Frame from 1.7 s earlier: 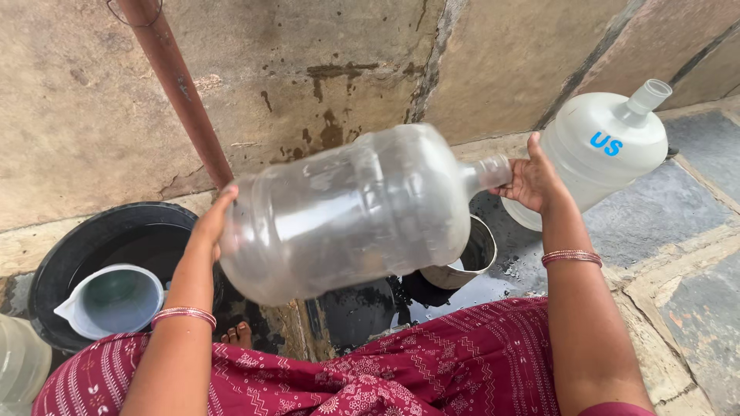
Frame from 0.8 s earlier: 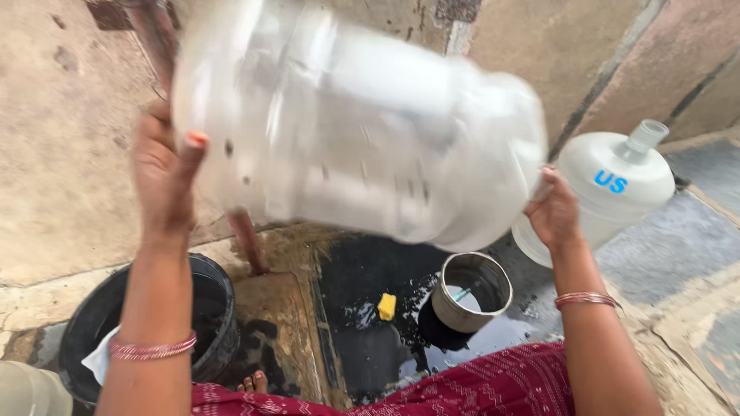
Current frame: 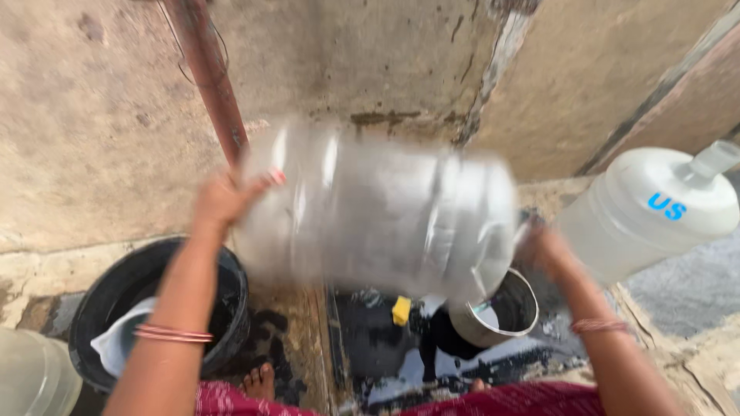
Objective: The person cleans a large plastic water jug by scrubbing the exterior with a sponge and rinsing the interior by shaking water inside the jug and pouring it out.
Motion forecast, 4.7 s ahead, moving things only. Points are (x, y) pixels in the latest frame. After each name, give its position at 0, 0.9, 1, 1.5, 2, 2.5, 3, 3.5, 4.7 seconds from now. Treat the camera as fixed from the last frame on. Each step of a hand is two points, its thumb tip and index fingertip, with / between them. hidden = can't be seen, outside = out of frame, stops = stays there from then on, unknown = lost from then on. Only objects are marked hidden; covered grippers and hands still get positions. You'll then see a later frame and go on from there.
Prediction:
large clear plastic water jug: (377, 214) (388, 249) (386, 252) (431, 130) (380, 296) (426, 130) (402, 267) (429, 147) (382, 247)
left hand: (273, 183)/(243, 192) (300, 201)/(275, 217) (301, 205)/(274, 223) (252, 164)/(231, 107) (303, 225)/(264, 233) (253, 193)/(207, 108) (300, 218)/(271, 236) (281, 166)/(245, 118) (295, 202)/(255, 201)
right hand: (535, 218)/(525, 234) (540, 236)/(516, 256) (532, 238)/(513, 257) (651, 177)/(630, 155) (521, 252)/(511, 277) (656, 181)/(635, 155) (562, 216)/(554, 237) (670, 188)/(638, 177) (532, 236)/(519, 261)

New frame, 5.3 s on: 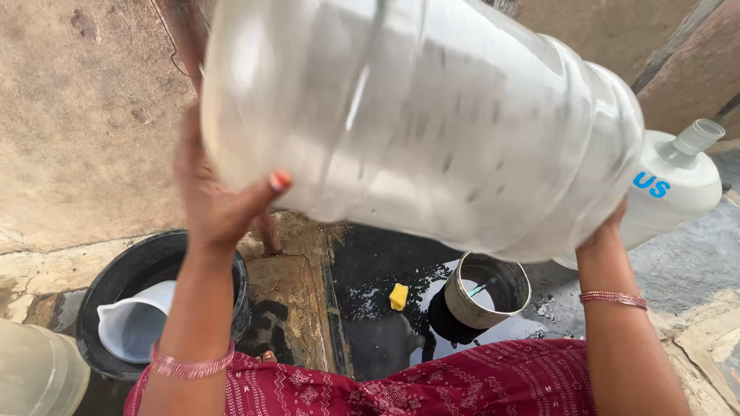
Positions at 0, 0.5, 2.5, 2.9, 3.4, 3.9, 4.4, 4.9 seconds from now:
large clear plastic water jug: (416, 121) (393, 258) (600, 189) (612, 127) (560, 136) (534, 150) (551, 117) (612, 102)
left hand: (282, 177)/(234, 96) (307, 201)/(275, 209) outside (464, 256)/(443, 143) (530, 272)/(495, 219) (523, 263)/(502, 221) (532, 235)/(511, 209) (572, 225)/(548, 203)
right hand: (620, 161)/(593, 135) (534, 223)/(534, 253) (506, 217)/(486, 211) (520, 231)/(503, 221) (527, 239)/(516, 229) (509, 266)/(507, 262) (517, 218)/(519, 205) (553, 208)/(543, 196)

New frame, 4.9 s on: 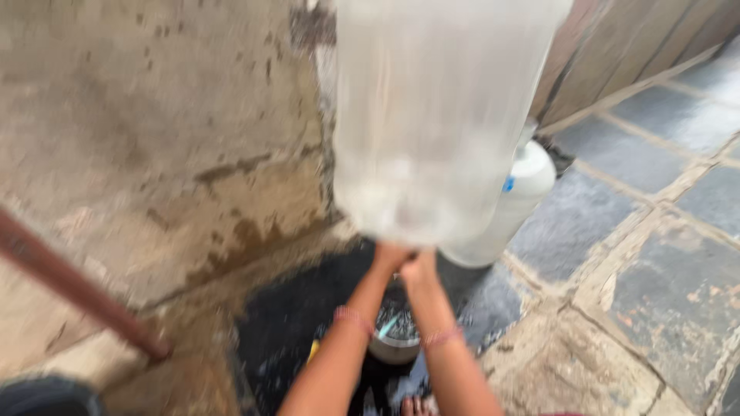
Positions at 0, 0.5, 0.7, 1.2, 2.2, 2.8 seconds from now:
large clear plastic water jug: (437, 106) (451, 112) (460, 116) (453, 111) (416, 115) (411, 119)
left hand: (436, 229)/(414, 212) (429, 231)/(412, 214) (424, 240)/(411, 223) (413, 243)/(401, 227) (413, 226)/(401, 203) (414, 242)/(398, 211)
right hand: (421, 214)/(411, 203) (430, 221)/(419, 209) (424, 244)/(418, 234) (405, 222)/(406, 209) (420, 235)/(415, 227) (411, 240)/(404, 230)

